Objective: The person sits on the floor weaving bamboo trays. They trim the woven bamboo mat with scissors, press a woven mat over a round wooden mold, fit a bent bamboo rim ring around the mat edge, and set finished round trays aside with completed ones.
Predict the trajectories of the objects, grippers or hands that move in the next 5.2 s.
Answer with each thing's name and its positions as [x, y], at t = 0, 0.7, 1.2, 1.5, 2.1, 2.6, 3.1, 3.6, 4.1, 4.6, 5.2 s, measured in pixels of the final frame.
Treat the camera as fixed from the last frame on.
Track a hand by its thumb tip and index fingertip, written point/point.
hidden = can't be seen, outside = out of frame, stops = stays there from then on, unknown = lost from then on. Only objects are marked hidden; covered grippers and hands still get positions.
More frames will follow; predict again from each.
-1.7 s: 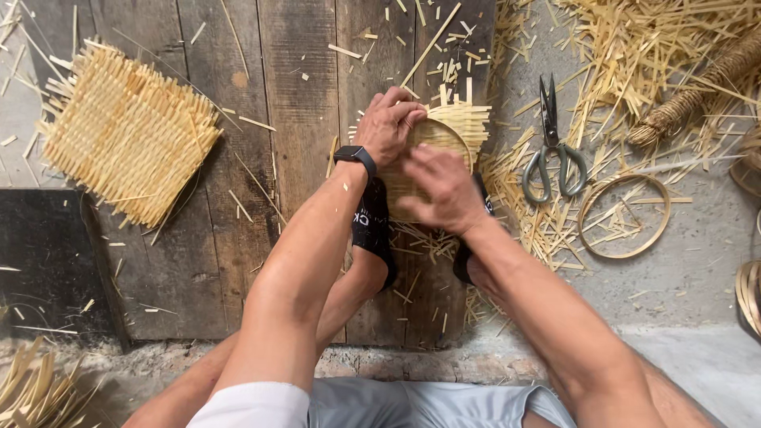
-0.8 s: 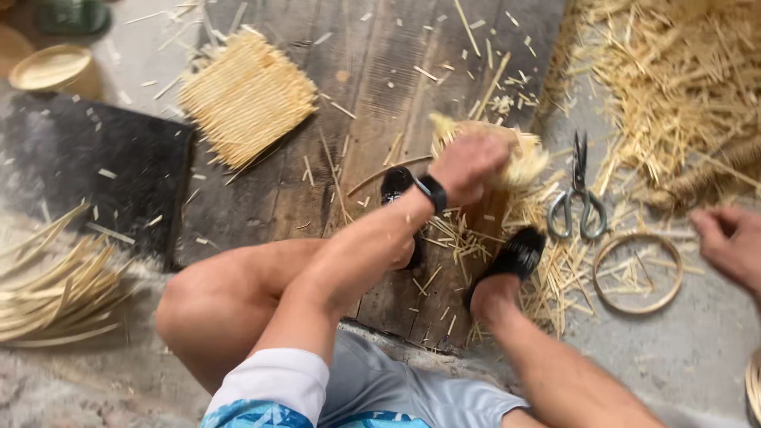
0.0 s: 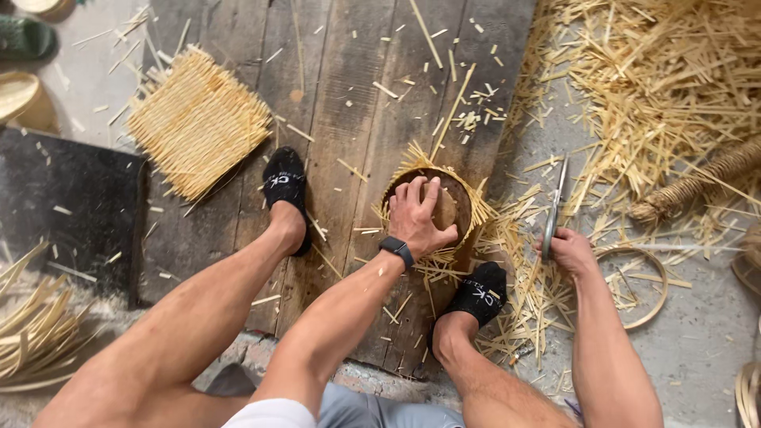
metal scissors: [554, 214] [493, 223] [500, 224] [495, 225] [499, 225] [493, 219] [493, 219] [488, 221] [493, 223] [494, 227] [507, 225]
round wooden mold: [433, 208] [432, 219] stops
round woven bamboo tray: [435, 207] [434, 217] [431, 222] stops
left hand: [453, 231]/[434, 178] [451, 244]/[428, 192] [433, 255]/[443, 201] [429, 261]/[445, 211] [445, 258]/[438, 203] [429, 262]/[455, 217] [438, 256]/[441, 202] [427, 256]/[445, 206] [431, 257]/[449, 208] [440, 252]/[438, 200] [442, 252]/[444, 199]
right hand: [533, 241]/[538, 234] [508, 239]/[523, 244] [518, 233]/[528, 232] [515, 231]/[524, 236] [511, 230]/[523, 231] [496, 228]/[526, 227] [490, 226]/[522, 228] [504, 227]/[513, 232] [510, 235]/[518, 237] [510, 237]/[518, 243] [504, 242]/[532, 235]

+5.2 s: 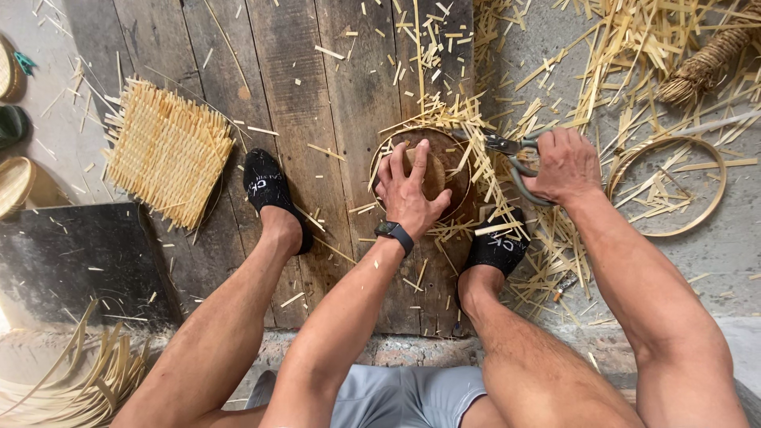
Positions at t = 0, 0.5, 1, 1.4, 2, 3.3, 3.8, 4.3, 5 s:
metal scissors: [509, 147] [495, 149] [584, 110] stops
round wooden mold: [423, 174] [421, 174] [416, 170] [416, 176] [435, 188] [427, 170] [444, 167] [478, 175] [528, 186]
round woven bamboo tray: [422, 174] [420, 176] [415, 173] [419, 172] [439, 184] [427, 171] [424, 160] [416, 161] outside
clump of bamboo trimmings: hidden hidden [467, 161] [477, 172] [590, 56] [581, 47] stops
left hand: [447, 199]/[429, 142] [437, 212]/[450, 161] [444, 182]/[404, 145] [393, 129]/[381, 119] [444, 125]/[433, 125] [397, 198]/[397, 187] [392, 185]/[402, 152] [329, 154]/[348, 160] [341, 24]/[328, 27]
right hand: [517, 167]/[547, 149] [506, 170]/[535, 150] [547, 131]/[602, 133] [482, 195]/[494, 196] [473, 167]/[480, 170] [466, 187]/[469, 185] [426, 194]/[468, 135] [509, 190]/[487, 168] [561, 202]/[538, 191]

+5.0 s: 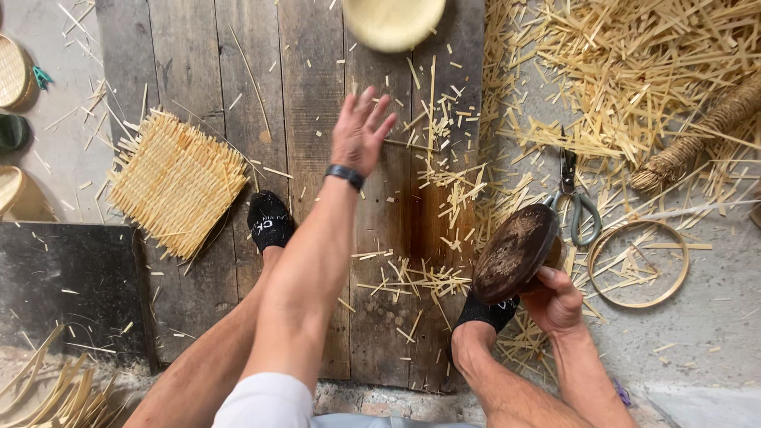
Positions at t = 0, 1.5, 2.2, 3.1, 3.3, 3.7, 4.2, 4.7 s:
round wooden mold: [517, 253] [423, 213] hidden hidden hidden hidden hidden hidden
round woven bamboo tray: [394, 12] hidden hidden hidden hidden hidden hidden outside
woven bamboo mat: [177, 183] [180, 161] [394, 197] [416, 216] [416, 217] [414, 220] [408, 227] [431, 259]
bamboo rim ring: [639, 263] [639, 263] [639, 263] [639, 263] [639, 263] [639, 263] [641, 276] [690, 290]
bamboo rim ring: [639, 263] [639, 263] [639, 263] [639, 263] [639, 263] [639, 263] [639, 275] [717, 295]
left hand: [365, 97]/[349, 94] [214, 180]/[211, 171] [391, 256]/[396, 250] [370, 221]/[361, 215] [370, 222]/[351, 206] [403, 268]/[425, 235] [409, 282]/[417, 243] [461, 277]/[466, 243]
right hand: [546, 271]/[526, 259] [464, 250]/[460, 247] [476, 220]/[465, 217] [455, 229]/[461, 219] [456, 226]/[464, 216] [454, 228]/[464, 218] [585, 276]/[602, 276] [676, 301]/[677, 291]

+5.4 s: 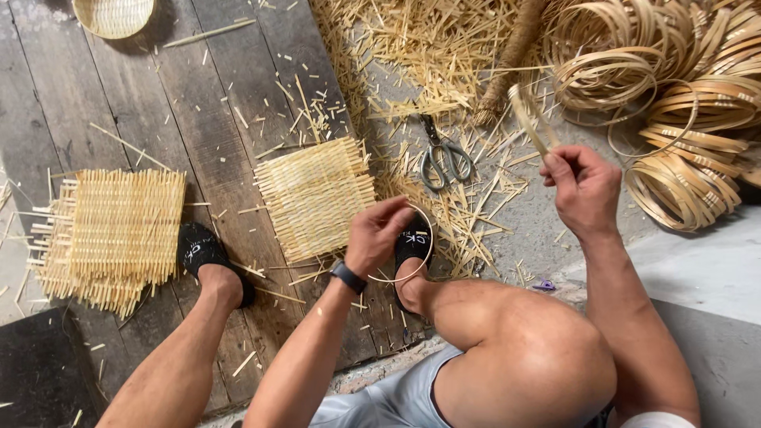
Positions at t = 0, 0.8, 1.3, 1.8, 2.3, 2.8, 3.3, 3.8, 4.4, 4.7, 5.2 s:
woven bamboo mat: [317, 197] [317, 197] [328, 184] [315, 194] [317, 193] [321, 192] [322, 194] [303, 187] stops
bamboo rim ring: [535, 122] [521, 182] [500, 121] [426, 196] [413, 201] [413, 201] [411, 202] [431, 200] [366, 242] [360, 222] [295, 191]
bamboo rim ring: [396, 243] [460, 215] [511, 183] stops
left hand: [408, 214]/[405, 197] [345, 212]/[338, 202] [314, 215]/[292, 218] [288, 213]/[276, 205] [291, 218]/[265, 211] [342, 246]/[340, 251] [341, 246]/[340, 249] [365, 209]/[381, 204] [309, 148]/[345, 192] [283, 136]/[312, 184] [228, 159]/[253, 164]
right hand: [546, 154]/[544, 153] [502, 190]/[502, 196] [543, 120]/[545, 113] [371, 189]/[377, 181] [364, 198]/[367, 192] [363, 196]/[366, 191] [361, 196]/[364, 188] [407, 137]/[428, 142] [340, 193]/[329, 181] [311, 172]/[308, 164] [352, 117]/[346, 144]

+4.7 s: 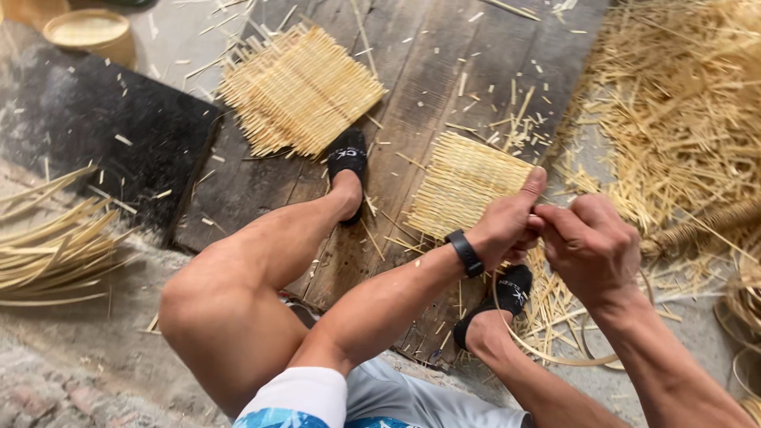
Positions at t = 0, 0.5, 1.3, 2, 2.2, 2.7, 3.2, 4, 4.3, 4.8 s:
woven bamboo mat: [471, 190] [471, 190] [471, 190] [471, 190] [471, 190] [471, 190] [471, 190] [479, 210] [470, 219] [504, 199]
bamboo rim ring: [571, 303] [508, 220] [475, 215] [463, 217] [463, 217] [467, 218] [465, 221] [471, 218] [463, 227] [501, 198]
left hand: [536, 170]/[519, 223] [464, 144]/[475, 163] [445, 181]/[443, 178] [428, 194]/[425, 189] [427, 195]/[424, 190] [430, 198]/[427, 191] [428, 202]/[425, 195] [476, 182]/[474, 183] [473, 177]/[465, 186] [493, 203]/[489, 183]
right hand: [534, 217]/[541, 211] [597, 199]/[564, 211] [518, 224]/[523, 224] [505, 227]/[509, 222] [505, 226]/[509, 222] [509, 227]/[514, 223] [506, 225]/[511, 221] [477, 197]/[490, 178] [480, 186]/[476, 191] [660, 274]/[662, 281]

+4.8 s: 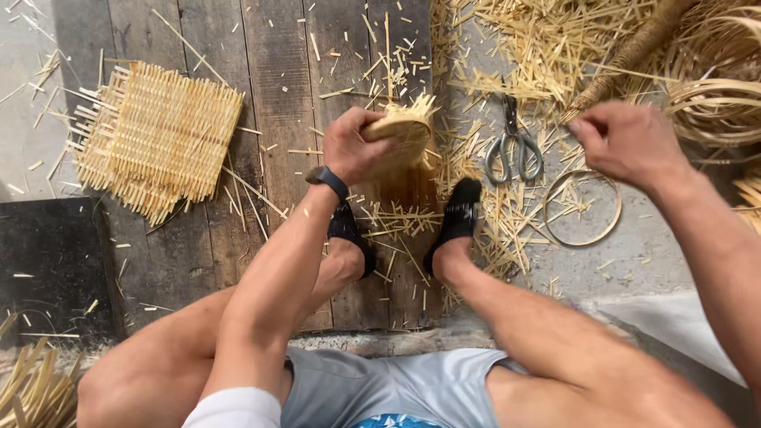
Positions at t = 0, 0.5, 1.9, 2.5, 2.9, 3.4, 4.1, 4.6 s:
metal scissors: [512, 133] [506, 129] [457, 173] [454, 169] [449, 164] [447, 165] [438, 164] [446, 165]
round wooden mold: hidden [375, 150] [390, 166] [396, 168] [399, 172] [393, 175] stops
woven bamboo mat: [398, 133] [378, 146] [391, 163] [397, 165] [397, 170] [391, 172] stops
bamboo rim ring: [398, 133] [376, 149] [390, 166] [396, 167] [397, 171] [391, 175] stops
left hand: [394, 141]/[381, 124] [424, 183]/[428, 173] [409, 202]/[393, 146] [416, 196]/[399, 143] [402, 203]/[411, 149] [388, 206]/[410, 155] [391, 209]/[401, 150] [396, 208]/[401, 158]
right hand: [575, 132]/[582, 136] [497, 164]/[519, 148] [438, 183]/[446, 197] [458, 185]/[480, 177] [464, 175]/[482, 170] [470, 169]/[477, 169] [454, 172]/[474, 162] [464, 168]/[477, 164]

